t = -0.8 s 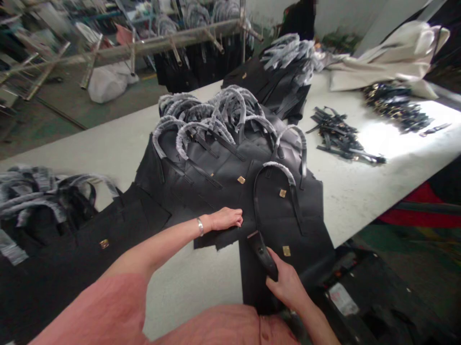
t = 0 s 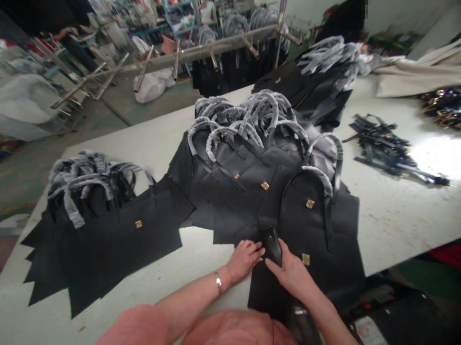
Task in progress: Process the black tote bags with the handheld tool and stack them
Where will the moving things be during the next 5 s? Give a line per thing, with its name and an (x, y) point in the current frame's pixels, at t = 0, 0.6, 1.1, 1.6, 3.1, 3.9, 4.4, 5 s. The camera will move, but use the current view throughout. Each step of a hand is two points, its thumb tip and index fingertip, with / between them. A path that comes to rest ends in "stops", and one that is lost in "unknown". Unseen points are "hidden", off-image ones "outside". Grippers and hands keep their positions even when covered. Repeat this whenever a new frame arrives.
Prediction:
black handheld trimmer with hose: (273, 248) (268, 220) (293, 242) (294, 244) (361, 226) (318, 208) (330, 207) (346, 225)
black tote bag panel with gold clasp: (306, 271) (305, 271) (303, 272) (307, 275) (304, 262) stops
left hand: (262, 260)/(265, 251) (262, 259)/(264, 251) (281, 264)/(284, 251) (282, 264)/(284, 249) (294, 260)/(299, 243) unknown
right hand: (270, 256)/(277, 239) (264, 226)/(271, 213) (286, 245)/(290, 233) (290, 246)/(295, 230) (345, 223)/(351, 217) (311, 213)/(322, 201) (320, 211)/(331, 198) (335, 222)/(336, 213)

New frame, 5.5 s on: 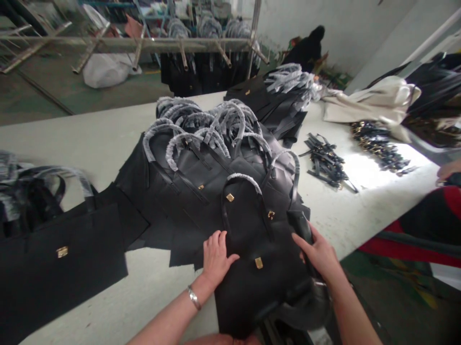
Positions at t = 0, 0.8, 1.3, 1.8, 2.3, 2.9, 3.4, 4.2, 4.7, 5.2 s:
black handheld trimmer with hose: (303, 232) (262, 264) (247, 257) (321, 268) (314, 279) (281, 261) (241, 242) (239, 240) (263, 255) (288, 271)
black tote bag panel with gold clasp: (260, 274) (250, 301) (268, 298) hidden (263, 296) (251, 283) (247, 277) (249, 273) (224, 212) (125, 259)
left hand: (235, 252)/(228, 232) (228, 246)/(221, 247) (232, 241)/(227, 243) (203, 212)/(204, 199) (258, 270)/(265, 261) (256, 280)/(263, 264) (252, 282)/(258, 276) (246, 272)/(250, 270) (242, 233)/(241, 226) (104, 222)/(97, 215)
right hand: (293, 234)/(300, 221) (256, 278)/(261, 250) (245, 270)/(247, 243) (310, 271)/(323, 259) (306, 286)/(317, 269) (276, 268)/(285, 251) (236, 249)/(244, 228) (236, 254)/(246, 231) (197, 224)/(200, 214) (283, 286)/(291, 266)

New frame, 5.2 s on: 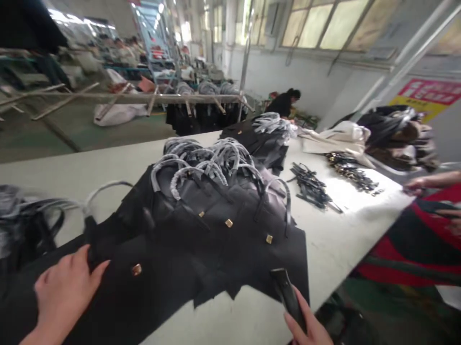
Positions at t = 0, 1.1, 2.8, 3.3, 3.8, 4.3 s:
black handheld trimmer with hose: (289, 296) (301, 248) hidden (297, 255) (275, 266) (267, 264)
black tote bag panel with gold clasp: (135, 284) (154, 255) stops
black tote bag panel with gold clasp: (268, 253) (271, 258) (272, 268) (272, 268) (279, 283) (278, 281)
left hand: (107, 252)/(98, 246) (279, 295)/(284, 272) (278, 294)/(285, 275) (280, 294)/(285, 274) (267, 295)/(270, 282) (258, 291)/(259, 277)
right hand: (286, 312)/(292, 292) (296, 238)/(294, 237) unknown

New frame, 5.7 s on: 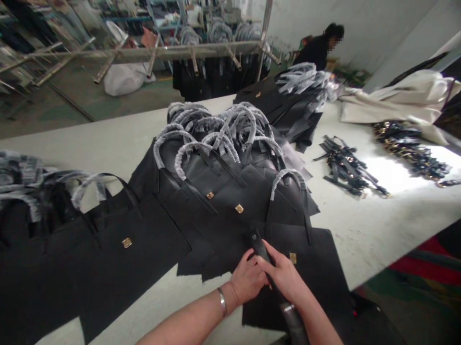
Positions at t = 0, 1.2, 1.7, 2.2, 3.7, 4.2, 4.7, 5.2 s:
black handheld trimmer with hose: hidden (336, 258) (360, 266) (378, 275) (365, 275) (295, 240) (305, 235) (399, 303)
black tote bag panel with gold clasp: (294, 273) (301, 254) (316, 260) (309, 261) (314, 268) (321, 271) (331, 276) (298, 223)
left hand: (264, 274)/(268, 272) (280, 203)/(280, 206) (286, 206)/(293, 214) (281, 208)/(283, 212) (284, 223)/(280, 219) (283, 227)/(279, 221) (292, 236)/(285, 226) (307, 225)/(289, 198)

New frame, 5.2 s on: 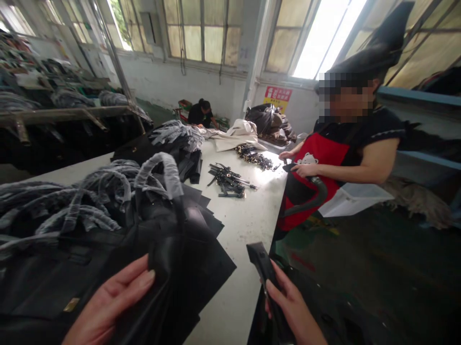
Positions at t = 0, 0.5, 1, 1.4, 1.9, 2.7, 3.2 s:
black handheld trimmer with hose: (264, 269) (257, 294) (235, 293) (235, 292) (206, 321) (192, 336) (157, 331)
black tote bag panel with gold clasp: (158, 273) (196, 334) (198, 332) (198, 331) outside stops
left hand: (153, 275)/(155, 248) (208, 316)/(210, 290) (209, 317)/(211, 293) (209, 317)/(211, 293) outside/(199, 340) outside outside
right hand: (265, 278)/(268, 260) (259, 304)/(262, 286) (230, 297)/(236, 280) (232, 296)/(239, 278) (209, 338)/(214, 307) outside/(198, 316) (154, 344)/(163, 312)

